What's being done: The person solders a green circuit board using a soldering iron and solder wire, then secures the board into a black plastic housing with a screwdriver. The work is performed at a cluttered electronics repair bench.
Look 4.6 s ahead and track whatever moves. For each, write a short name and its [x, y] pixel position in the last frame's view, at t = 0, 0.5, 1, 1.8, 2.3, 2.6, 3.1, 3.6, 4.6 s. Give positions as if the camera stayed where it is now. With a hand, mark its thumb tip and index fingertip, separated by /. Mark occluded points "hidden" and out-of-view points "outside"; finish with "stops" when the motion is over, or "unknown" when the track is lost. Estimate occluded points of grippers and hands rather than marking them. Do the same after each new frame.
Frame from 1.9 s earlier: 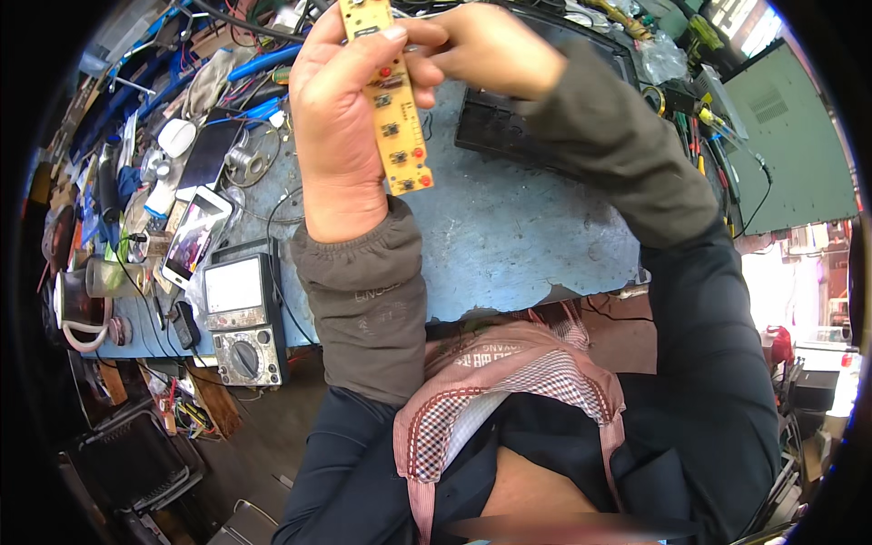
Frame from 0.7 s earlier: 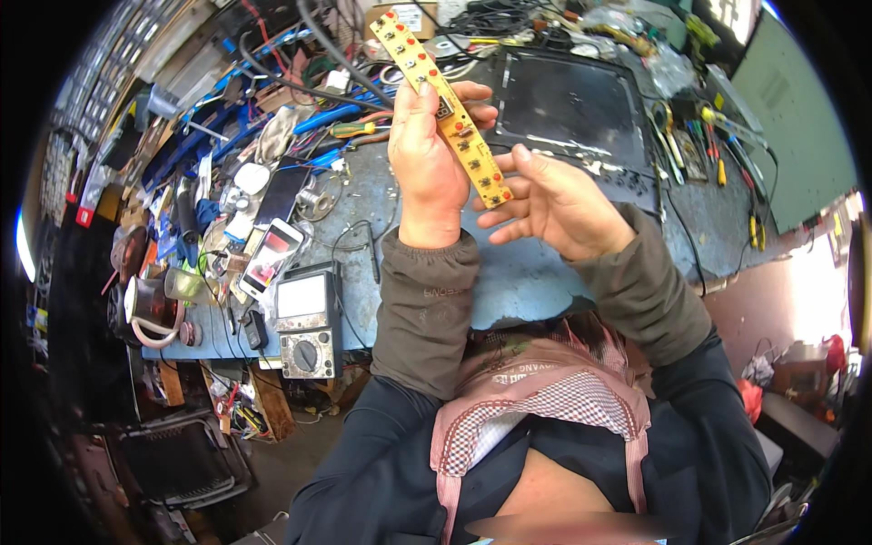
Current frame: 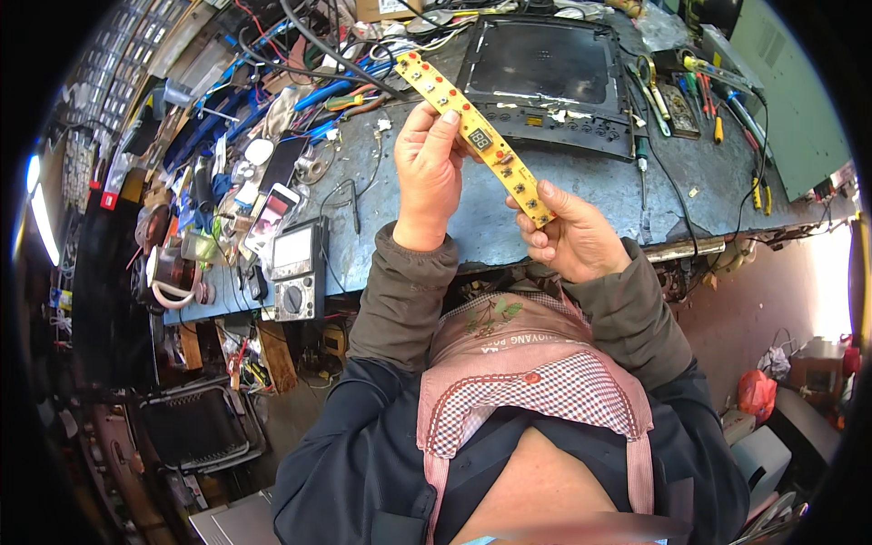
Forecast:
long green and yellow circuit board: [477, 138] [467, 162] [482, 165] [540, 201] stops
soldering iron with clear handle: [711, 71] [711, 71] [711, 71] [711, 71] [730, 100] [740, 118] [755, 150] [735, 132] [645, 211]
left hand: [449, 114]/[457, 94] [434, 142]/[436, 124] [446, 173]/[434, 145] [459, 239]/[462, 213] [338, 247]/[332, 230] [421, 306]/[423, 292] [440, 306]/[442, 288] [438, 300]/[439, 288] [338, 218]/[339, 202]
right hand: [542, 181]/[513, 204] [540, 206]/[511, 216] [549, 195]/[530, 212] [605, 205]/[603, 176] [712, 74]/[700, 68] [724, 69]/[717, 71] [745, 130]/[744, 133] [718, 112]/[720, 114] [642, 216]/[661, 191]

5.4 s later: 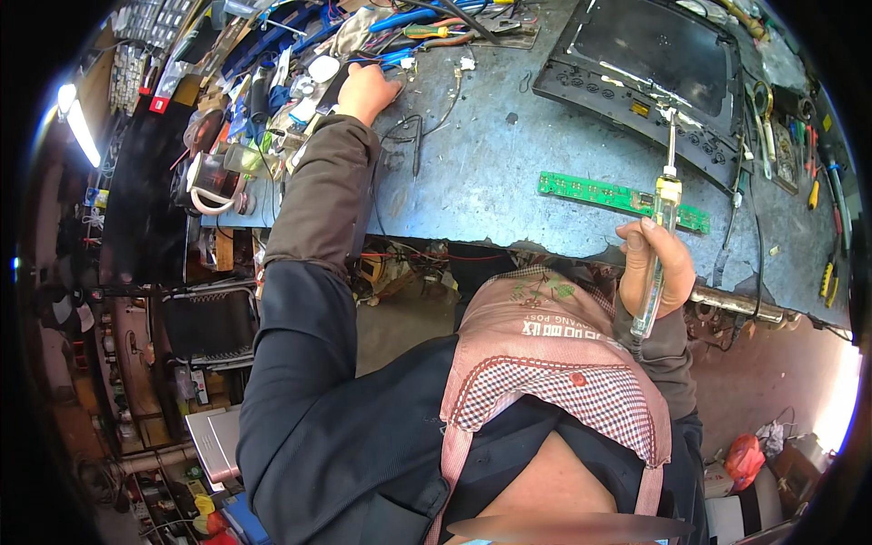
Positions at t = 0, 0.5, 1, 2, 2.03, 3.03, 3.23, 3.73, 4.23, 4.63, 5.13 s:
soldering iron with clear handle: [661, 232] [660, 230] [657, 222] [653, 199] [654, 199] [645, 197] stops
spool of solder wire: [395, 108] [410, 121] [433, 149] [442, 165] stops
left hand: [395, 86]/[377, 80] [409, 132]/[409, 103] [451, 129]/[443, 120] [525, 164]/[524, 161] [526, 163]/[525, 161] [538, 177]/[539, 172] [538, 178]/[538, 172] [536, 180]/[539, 174] [535, 182]/[538, 175] [536, 183]/[538, 176] [535, 172]/[536, 164]
right hand: [622, 233]/[642, 219] [625, 236]/[644, 221] [628, 227]/[644, 207] [655, 203]/[659, 164] [659, 201]/[660, 165] [650, 189]/[650, 191] stops

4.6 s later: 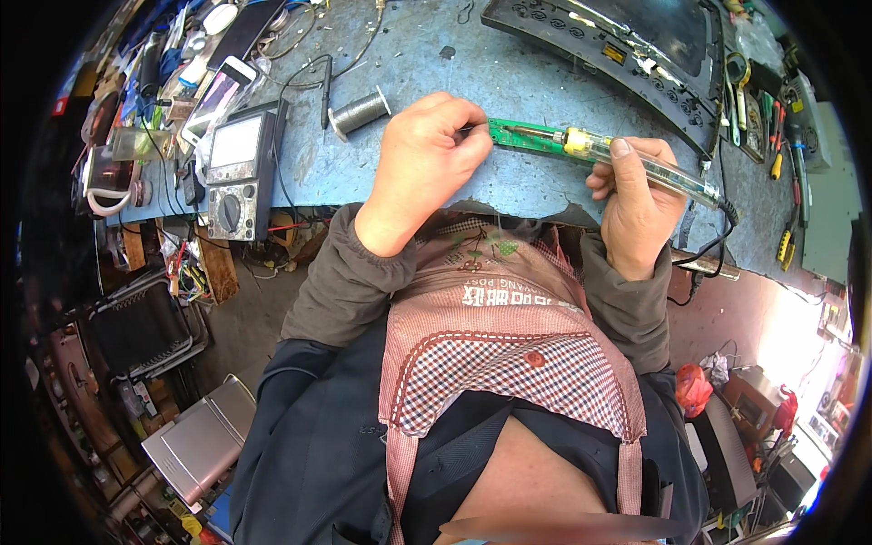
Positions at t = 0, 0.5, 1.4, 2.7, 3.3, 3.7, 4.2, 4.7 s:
soldering iron with clear handle: [627, 158] [627, 158] [630, 157] [650, 157] [640, 165] [684, 172] [643, 166] [646, 168]
left hand: [477, 130]/[480, 122] [477, 117]/[478, 107] [480, 130]/[478, 123] [408, 88]/[418, 55] outside [516, 497]/[567, 456] outside/[547, 510] outside/[548, 517]
right hand: [616, 142]/[613, 145] [619, 141]/[616, 144] [621, 139]/[619, 146] [656, 147]/[649, 148] [636, 152]/[633, 154] [661, 147]/[651, 148] [647, 152]/[641, 152] [650, 154]/[641, 151]

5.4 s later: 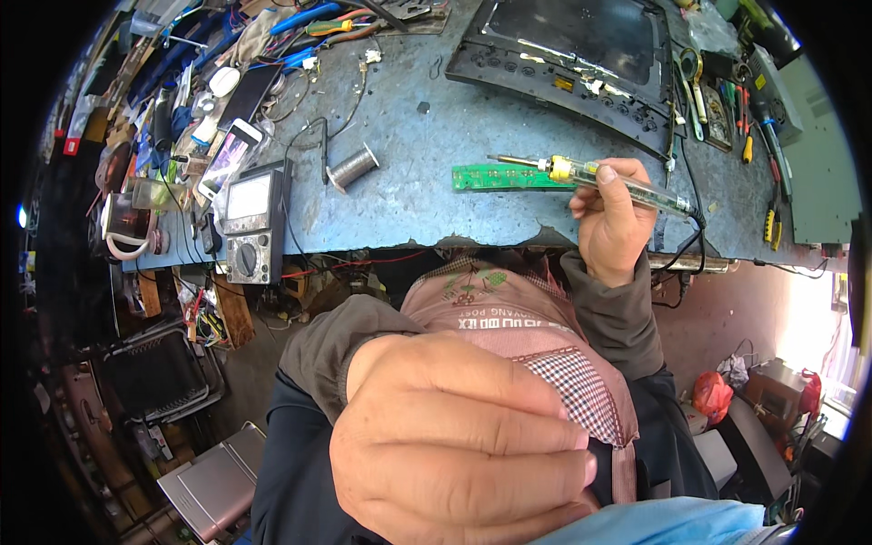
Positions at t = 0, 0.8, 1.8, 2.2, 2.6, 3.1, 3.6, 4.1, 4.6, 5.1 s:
soldering iron with clear handle: [604, 180] [603, 174] [601, 178] [593, 176] [566, 176] [566, 172] [572, 168] [596, 175] [601, 177] [586, 175]
spool of solder wire: [352, 168] [352, 168] [352, 168] [352, 168] [345, 182] [346, 187] [347, 185] [352, 185] stops
left hand: [512, 540]/[523, 500] outside/[607, 530] [415, 171]/[427, 131] [437, 147]/[432, 130] [421, 168]/[420, 169] [439, 169]/[435, 173] [437, 166]/[435, 169] [454, 161]/[452, 164] [463, 164]/[460, 164] [460, 169]/[458, 168]
right hand: [604, 169]/[598, 169] [613, 167]/[604, 164] [609, 168]/[603, 164] [596, 167]/[590, 163] [560, 170]/[558, 164] [556, 166]/[555, 163] [565, 160]/[561, 161] [597, 163]/[594, 164] [599, 163]/[598, 167] [579, 162]/[579, 165]

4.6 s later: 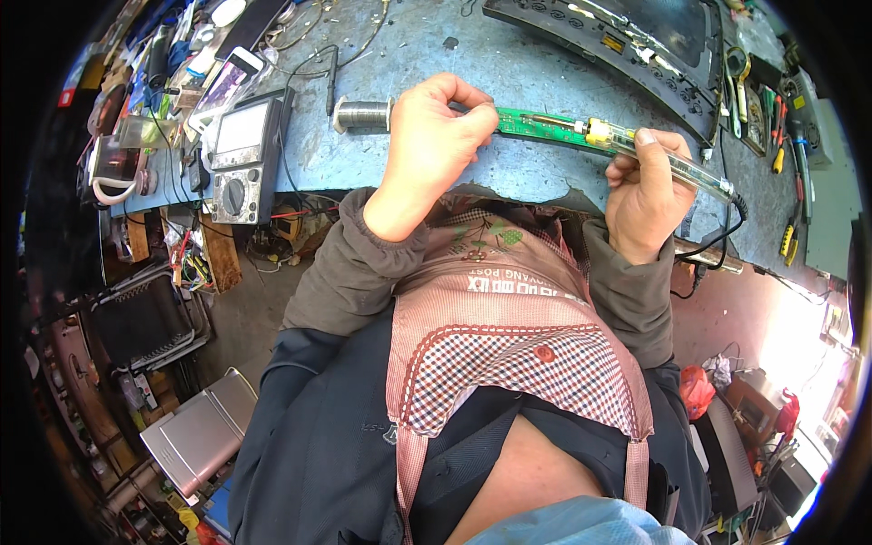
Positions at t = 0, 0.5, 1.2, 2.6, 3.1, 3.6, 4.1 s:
soldering iron with clear handle: [642, 147] [626, 142] [624, 141] [642, 148] [641, 152] [634, 145] hidden
right hand: [642, 132]/[640, 136] [622, 126]/[619, 130] [619, 123]/[617, 127] [640, 132]/[637, 134] [638, 134]/[639, 138] [632, 126]/[630, 132] unknown

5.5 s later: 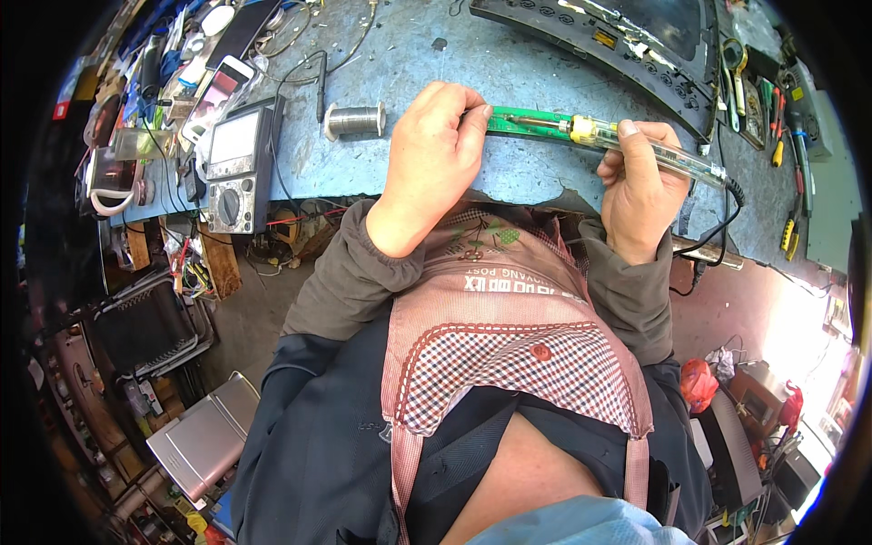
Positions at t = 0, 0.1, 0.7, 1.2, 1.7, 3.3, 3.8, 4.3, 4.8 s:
soldering iron with clear handle: [628, 142] [628, 142] [638, 146] [634, 144] [631, 142] [641, 144] [648, 142] [641, 140] [640, 143]

